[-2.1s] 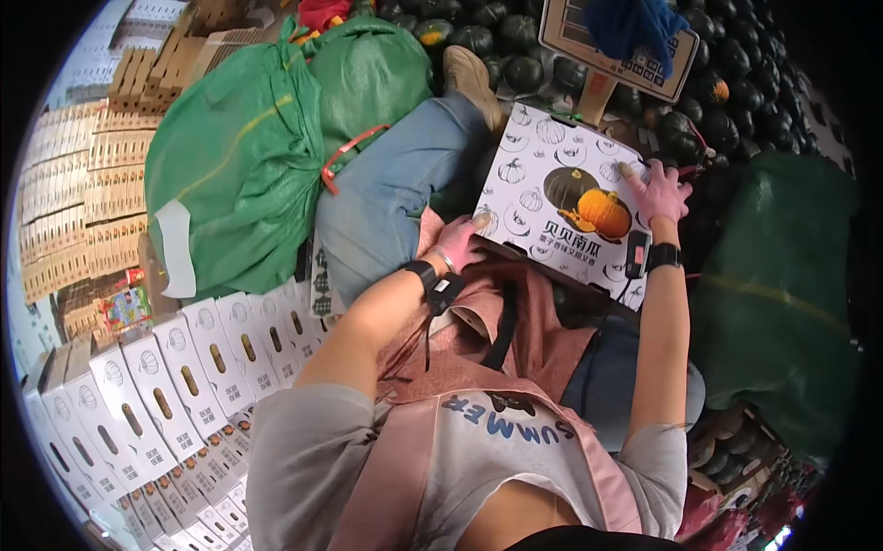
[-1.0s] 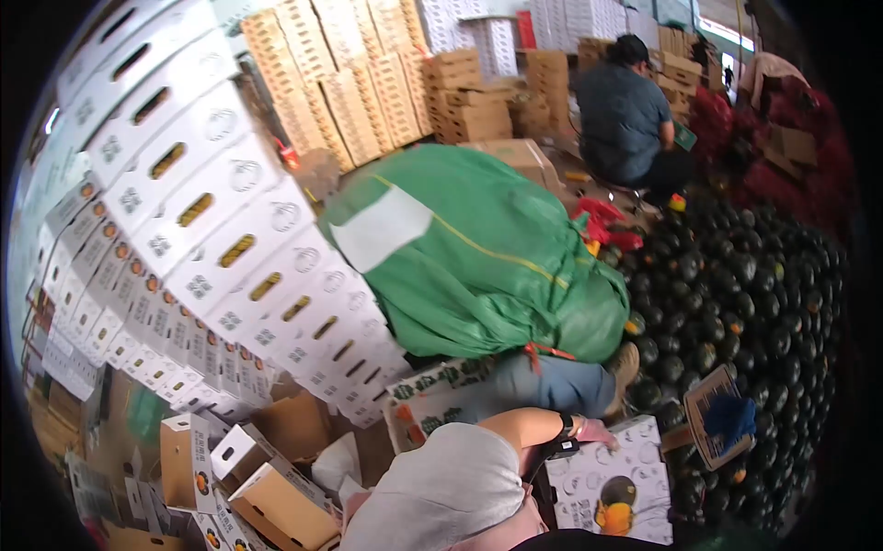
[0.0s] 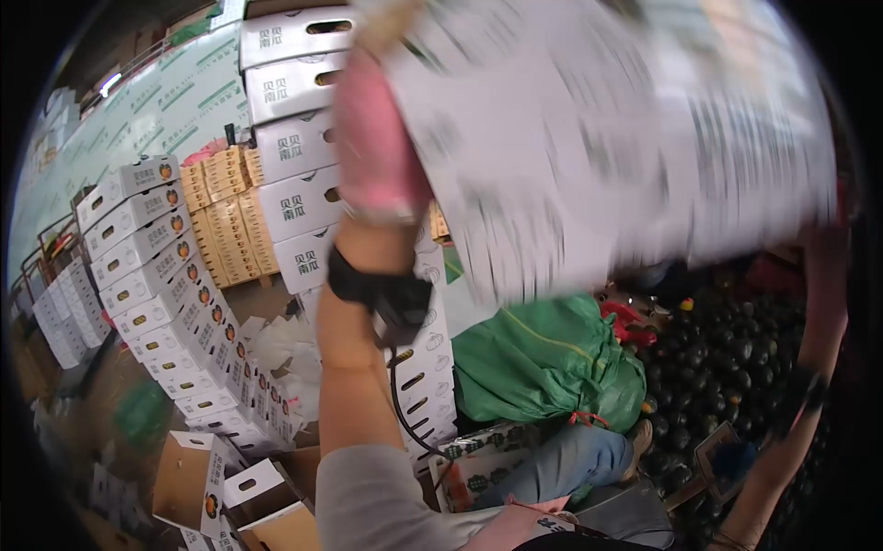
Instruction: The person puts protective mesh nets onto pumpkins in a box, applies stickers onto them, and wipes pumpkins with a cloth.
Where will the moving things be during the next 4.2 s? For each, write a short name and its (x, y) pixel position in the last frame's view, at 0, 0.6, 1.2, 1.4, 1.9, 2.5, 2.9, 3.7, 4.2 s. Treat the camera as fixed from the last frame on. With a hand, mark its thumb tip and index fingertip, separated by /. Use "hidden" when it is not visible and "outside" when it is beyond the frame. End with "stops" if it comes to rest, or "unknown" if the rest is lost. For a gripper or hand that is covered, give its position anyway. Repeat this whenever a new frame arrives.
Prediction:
white printed pumpkin carton: (607, 138) outside outside outside outside hidden hidden hidden hidden
right hand: (827, 286)/(825, 241) (744, 193)/(738, 166) (638, 218)/(635, 188) (643, 220)/(640, 195) (646, 249)/(646, 233) (650, 289)/(649, 278) (688, 397)/(692, 382) unknown

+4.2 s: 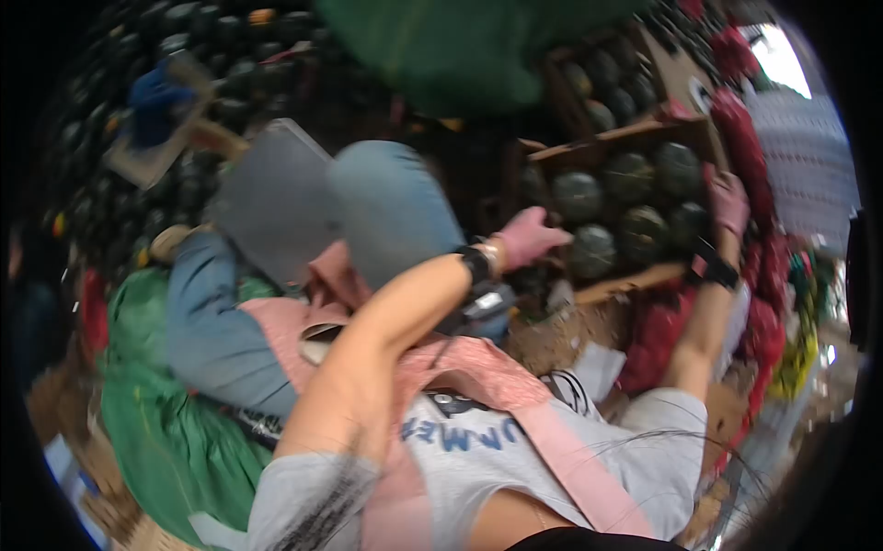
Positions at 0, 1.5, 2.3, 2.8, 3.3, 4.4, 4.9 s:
open brown cardboard box of pumpkins: (628, 209) hidden (279, 198) stops
blue cloth: (156, 102) hidden (529, 110) (410, 145) (299, 190) (302, 203) (317, 209)
dark green pumpkin: (642, 233) (320, 213) (310, 216) (304, 203) (281, 219) (317, 188) (322, 195)

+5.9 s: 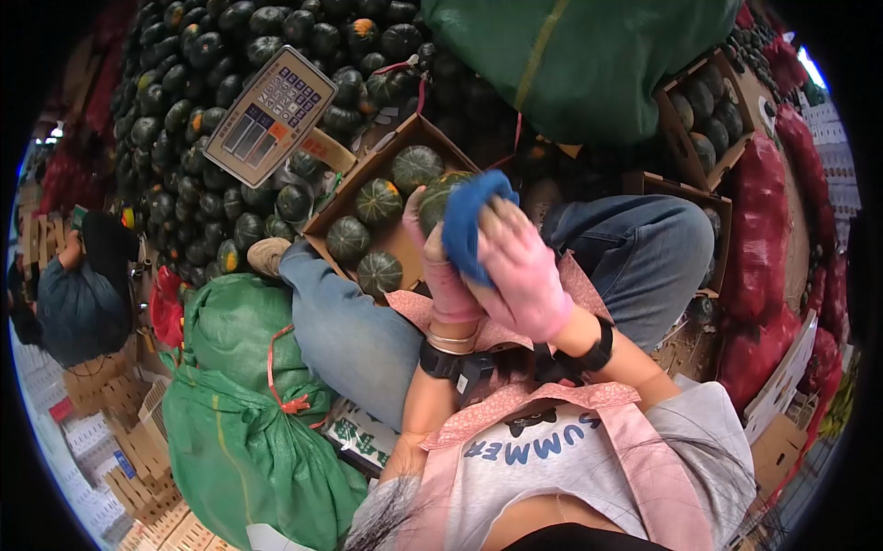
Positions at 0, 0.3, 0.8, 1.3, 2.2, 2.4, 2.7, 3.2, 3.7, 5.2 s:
blue cloth: (473, 218) (479, 207) (494, 256) (483, 270) (509, 265) (475, 255) (466, 251) (468, 266) (492, 243) (505, 289)
dark green pumpkin: (453, 211) (463, 245) (389, 228) (404, 239) (413, 248) (413, 244) (416, 252) (436, 248) stops
left hand: (442, 216)/(422, 184) (463, 257)/(431, 195) (332, 242)/(368, 185) (373, 250)/(359, 199) (392, 255)/(385, 196) (398, 253)/(383, 196) (406, 269)/(390, 200) (428, 261)/(417, 201) (393, 245)/(405, 196) (369, 251)/(409, 207)
right hand: (477, 268)/(468, 217) (457, 180)/(437, 186) (562, 254)/(482, 255) (482, 303)/(454, 293) (483, 302)/(463, 283) (447, 285)/(457, 262) (456, 282)/(461, 253) (454, 296)/(446, 254) (459, 283)/(472, 259) (510, 319)/(481, 313)

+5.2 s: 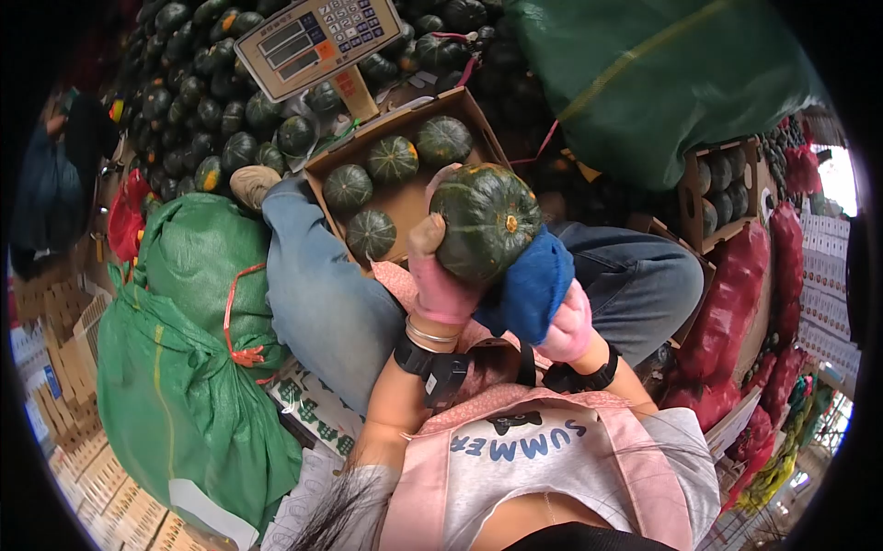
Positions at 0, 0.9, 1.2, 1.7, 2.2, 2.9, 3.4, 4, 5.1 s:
blue cloth: (534, 285) (523, 228) (543, 248) (536, 247) (539, 246) (526, 239) (602, 244) (547, 255) (561, 208)
dark green pumpkin: (484, 223) (477, 230) (484, 235) (479, 236) (488, 238) (483, 238) (503, 235) (494, 240) (507, 259)
left hand: (417, 204)/(469, 173) (438, 215)/(468, 161) (443, 229)/(475, 160) (442, 231)/(470, 159) (449, 220)/(483, 171) (497, 262)/(471, 181) (436, 224)/(496, 171) (441, 227)/(483, 172) (482, 275)/(495, 186)
right hand: (526, 316)/(509, 302) (526, 284)/(517, 246) (529, 287)/(521, 270) (525, 292)/(519, 276) (513, 294)/(533, 270) (541, 250)/(532, 229) (644, 240)/(629, 217) (546, 319)/(546, 301) (555, 227)/(540, 180)

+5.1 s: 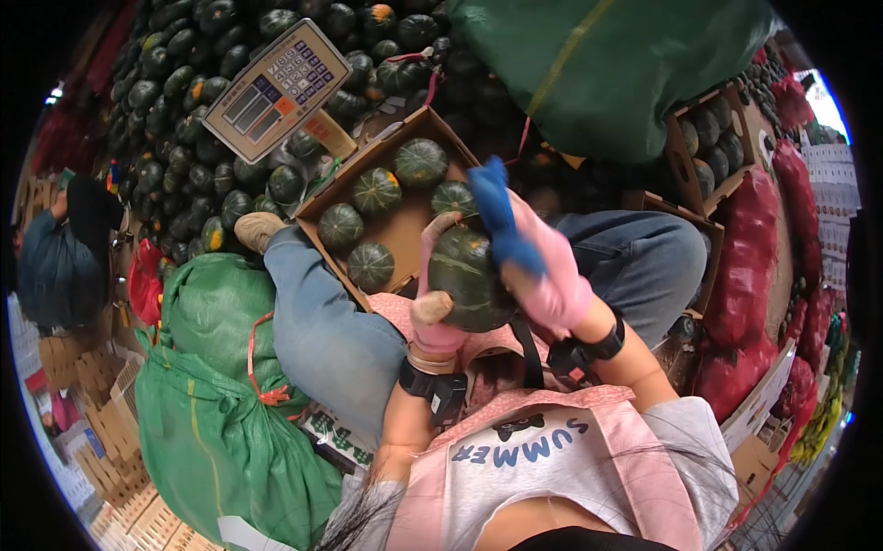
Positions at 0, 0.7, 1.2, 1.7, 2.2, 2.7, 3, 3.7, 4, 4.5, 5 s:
blue cloth: (502, 220) (518, 218) (556, 270) (579, 256) (579, 240) (589, 218) (589, 216) (577, 228) (576, 239) (575, 244) (565, 248)
dark green pumpkin: (469, 277) (504, 283) (497, 288) (507, 286) (525, 272) (542, 245) (544, 243) (538, 261) (537, 271) (536, 264) (526, 268)
left hand: (443, 299)/(450, 208) (480, 337)/(450, 207) (521, 320)/(473, 197) (531, 300)/(475, 240) (540, 294)/(503, 233) (549, 280)/(519, 216) (548, 276)/(522, 212) (537, 277)/(530, 232) (532, 282)/(536, 242) (539, 286)/(531, 234) (535, 292)/(526, 231)
right hand: (498, 241)/(477, 197) (529, 218)/(498, 211) (525, 342)/(532, 218) (555, 292)/(538, 235) (564, 266)/(547, 227) (584, 249)/(555, 205) (583, 242)/(560, 207) (566, 249)/(548, 223) (559, 260)/(543, 238) (553, 282)/(544, 226) (540, 272)/(535, 235)

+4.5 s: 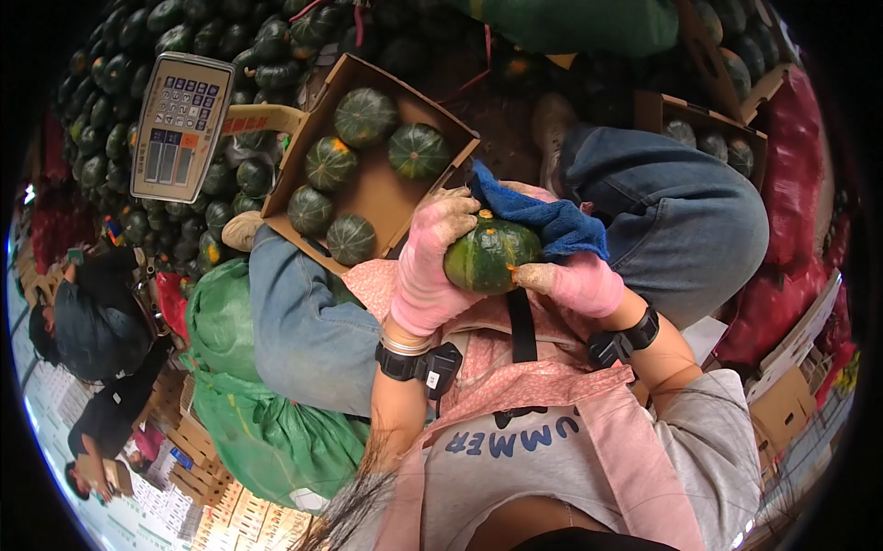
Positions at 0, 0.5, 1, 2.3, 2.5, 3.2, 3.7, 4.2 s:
dark green pumpkin: (491, 255) (487, 252) (479, 238) (485, 261) (483, 261) (468, 253) (485, 263) (476, 271)
left hand: (509, 270)/(474, 218) (514, 266)/(476, 206) (536, 277)/(468, 193) (503, 262)/(464, 230) (491, 261)/(471, 248) (515, 276)/(424, 234) (512, 271)/(452, 248) (506, 273)/(436, 252)
right hand: (515, 280)/(497, 197) (502, 259)/(494, 204) (497, 259)/(495, 179) (513, 270)/(500, 206) (511, 274)/(497, 212) (553, 255)/(514, 171) (540, 261)/(512, 177) (544, 270)/(494, 201)

